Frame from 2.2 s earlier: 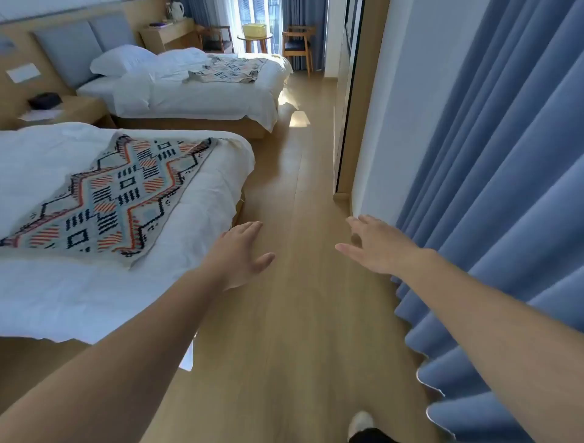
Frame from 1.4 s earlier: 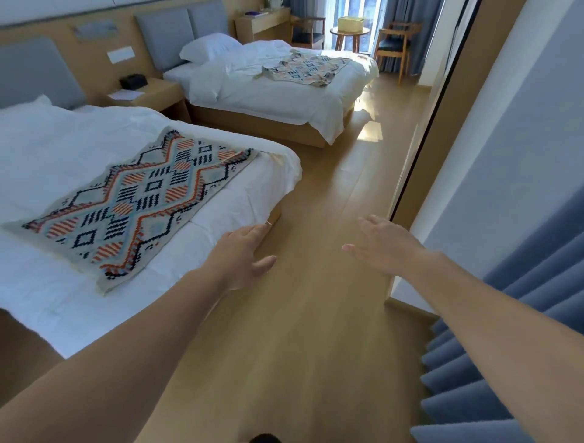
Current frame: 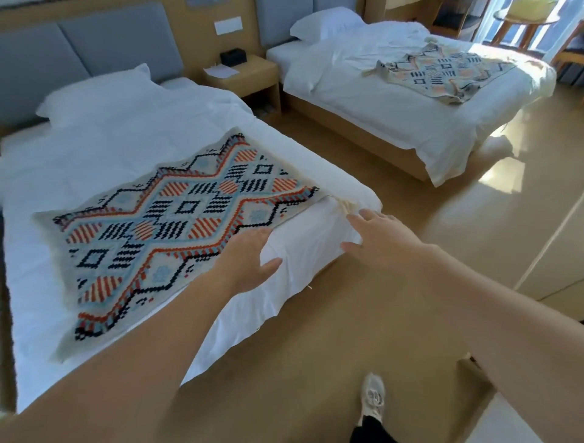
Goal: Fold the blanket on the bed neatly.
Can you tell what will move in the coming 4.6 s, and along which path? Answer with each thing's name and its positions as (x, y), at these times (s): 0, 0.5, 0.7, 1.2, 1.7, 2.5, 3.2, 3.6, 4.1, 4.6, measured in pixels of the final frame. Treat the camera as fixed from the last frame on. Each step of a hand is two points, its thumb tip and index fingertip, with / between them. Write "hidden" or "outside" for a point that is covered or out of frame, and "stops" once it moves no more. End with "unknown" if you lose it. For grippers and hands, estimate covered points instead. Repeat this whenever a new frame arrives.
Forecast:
left hand: (281, 256)/(270, 223) (304, 198)/(284, 178) (295, 182)/(274, 164) (256, 135)/(241, 124) (237, 142)/(225, 135) (233, 168)/(220, 166) (232, 170)/(220, 169) (204, 169)/(201, 149) (207, 173)/(208, 174) (218, 183)/(219, 186)
right hand: (339, 243)/(347, 216) (357, 174)/(353, 159) (345, 154)/(340, 140) (298, 120)/(297, 109) (263, 128)/(261, 122) (244, 151)/(235, 142) (241, 144)/(243, 143) (252, 146)/(253, 147) (268, 146)/(268, 149) (284, 149)/(285, 153)

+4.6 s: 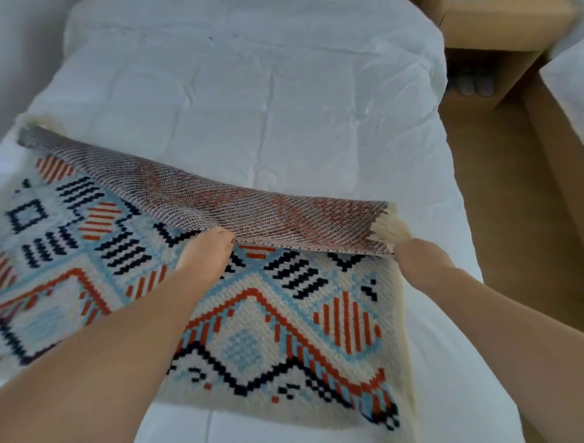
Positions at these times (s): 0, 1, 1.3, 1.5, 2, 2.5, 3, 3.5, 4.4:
red, blue and black patterned knit blanket: (182, 242) (182, 290) (188, 289) (188, 285) (190, 281) (190, 281) (190, 281) (190, 281) (188, 259)
left hand: (226, 239)/(229, 242) (197, 384)/(198, 394) (208, 406)/(210, 400) (214, 414)/(215, 386) outside outside outside outside (50, 217)/(55, 189)
right hand: (414, 260)/(407, 269) (455, 425)/(438, 416) outside outside/(403, 438) outside outside outside (13, 300)/(19, 288) (81, 225)/(81, 215)

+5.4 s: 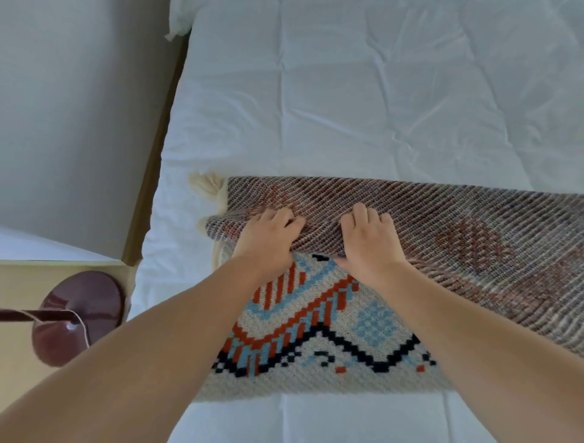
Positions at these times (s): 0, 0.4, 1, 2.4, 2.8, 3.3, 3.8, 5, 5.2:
red, blue and black patterned knit blanket: (447, 260) (439, 263) (431, 266) (425, 269) (456, 277) (464, 267) (465, 263) (438, 269) (442, 269)
left hand: (292, 242)/(304, 207) (228, 248)/(250, 238) (261, 272)/(249, 256) (161, 413)/(190, 385) (241, 412)/(248, 368) (364, 362)/(366, 322) (345, 385)/(352, 346) (472, 379)/(483, 346) (491, 401)/(484, 356)
right hand: (330, 254)/(350, 221) (331, 267)/(317, 255) (270, 281)/(265, 247) (320, 363)/(304, 329) (350, 357)/(335, 319) (409, 338)/(420, 288) (500, 347)/(483, 306) outside outside

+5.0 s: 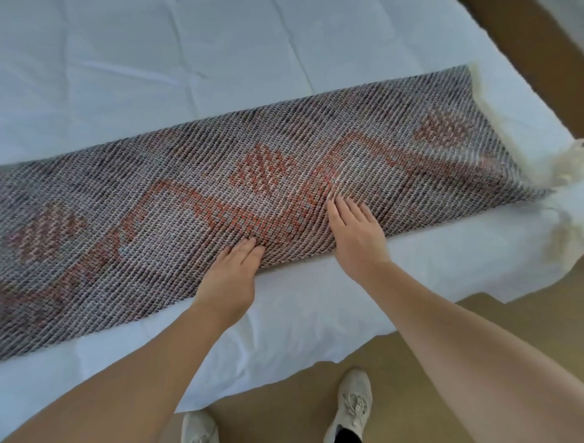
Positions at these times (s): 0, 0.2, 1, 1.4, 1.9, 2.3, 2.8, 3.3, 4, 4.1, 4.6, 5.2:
red, blue and black patterned knit blanket: (265, 192) (268, 190) (289, 183) (288, 187) (339, 169) (369, 160) (392, 142) (400, 145) outside outside outside (131, 130)
left hand: (246, 264)/(259, 234) (253, 275)/(266, 245) (402, 214)/(382, 187) (429, 206)/(416, 176) (497, 188)/(476, 162) (562, 178)/(527, 182) (538, 183)/(512, 174) (540, 192)/(507, 175) outside outside unknown
right hand: (340, 229)/(331, 192) (353, 244)/(336, 213) (479, 198)/(473, 174) (514, 155)/(514, 153) (536, 146)/(537, 150) (511, 119)/(501, 105) (469, 71)/(463, 56) (477, 55)/(472, 53) outside outside outside outside

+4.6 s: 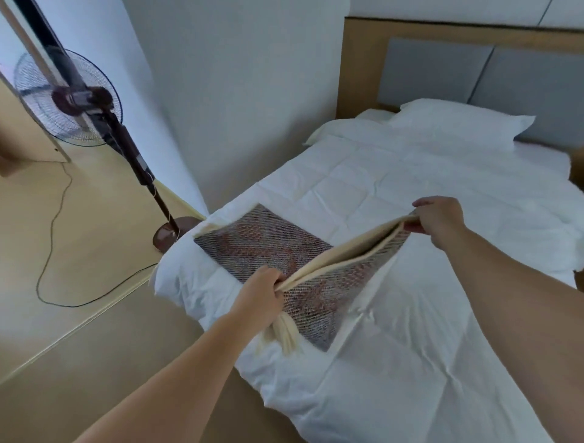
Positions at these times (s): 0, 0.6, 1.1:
red, blue and black patterned knit blanket: (306, 269) (273, 243) (250, 229)
left hand: (278, 288)/(285, 283) (212, 236)/(220, 237) (190, 216)/(193, 221)
right hand: (413, 215)/(408, 208) (322, 178)/(317, 173) (286, 168)/(280, 173)

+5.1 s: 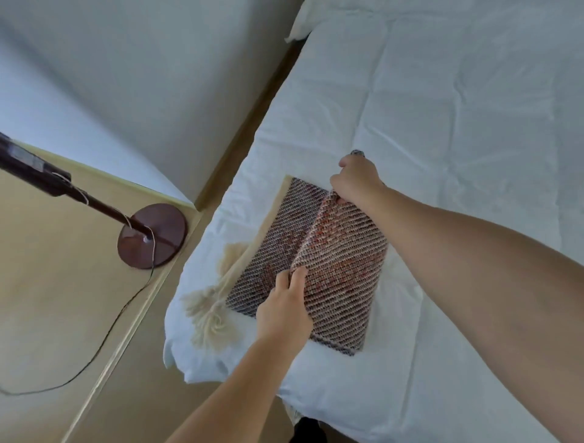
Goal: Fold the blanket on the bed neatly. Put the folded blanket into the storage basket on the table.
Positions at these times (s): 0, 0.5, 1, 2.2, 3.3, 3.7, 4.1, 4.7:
red, blue and black patterned knit blanket: (315, 265) (298, 257) (301, 258) (296, 258) hidden hidden hidden hidden
left hand: (297, 308)/(306, 265) (240, 288)/(249, 253) (261, 264)/(256, 244) (276, 220)/(273, 224) unknown
right hand: (345, 180)/(342, 172) (282, 193)/(282, 189) (275, 199)/(287, 180) (344, 251)/(358, 259) unknown

